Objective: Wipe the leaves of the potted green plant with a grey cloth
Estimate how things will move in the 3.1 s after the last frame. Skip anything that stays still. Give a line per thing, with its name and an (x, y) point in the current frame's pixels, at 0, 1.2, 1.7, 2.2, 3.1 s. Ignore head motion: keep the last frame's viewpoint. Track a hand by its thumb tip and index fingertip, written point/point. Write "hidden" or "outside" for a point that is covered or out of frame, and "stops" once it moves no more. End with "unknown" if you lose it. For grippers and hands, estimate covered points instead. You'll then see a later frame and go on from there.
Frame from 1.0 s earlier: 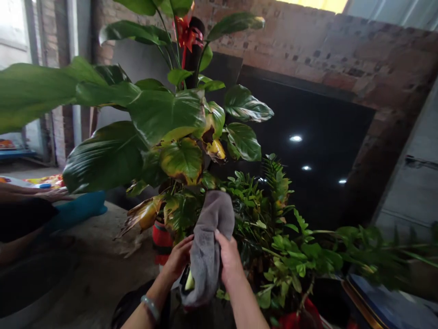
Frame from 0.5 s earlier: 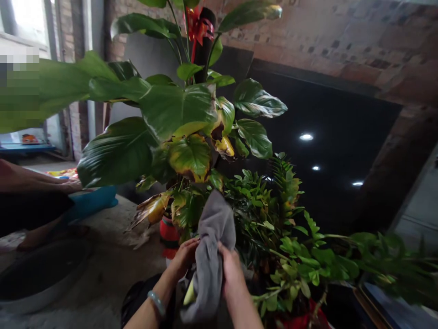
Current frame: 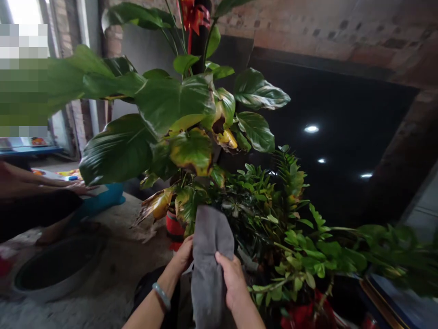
grey cleaning cloth: (211, 263) (229, 247) (229, 231) (225, 236) (252, 235)
right hand: (217, 245)/(218, 245) (235, 240)/(236, 238) (233, 227)/(232, 225) (229, 234)/(229, 231) (258, 241)/(256, 235)

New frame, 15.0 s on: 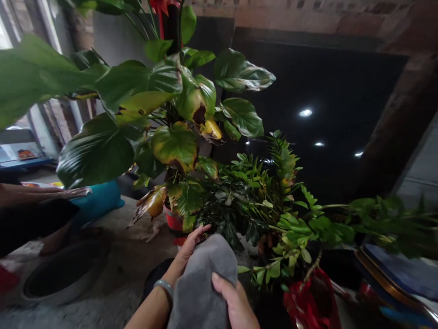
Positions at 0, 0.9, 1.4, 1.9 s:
grey cleaning cloth: (204, 283) (217, 253) (251, 244) (241, 250)
right hand: (219, 269)/(216, 267) (214, 249)/(218, 241) (249, 239)/(254, 235) (260, 240)/(255, 236)

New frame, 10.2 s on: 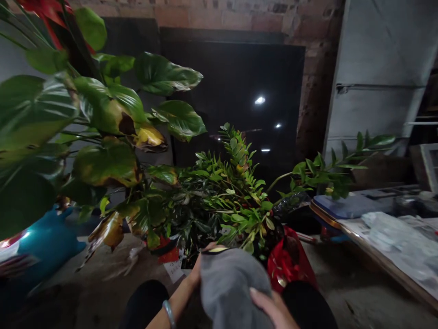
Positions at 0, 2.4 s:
grey cleaning cloth: (234, 289) (222, 263)
right hand: (256, 275)/(251, 276) (226, 251)/(228, 253)

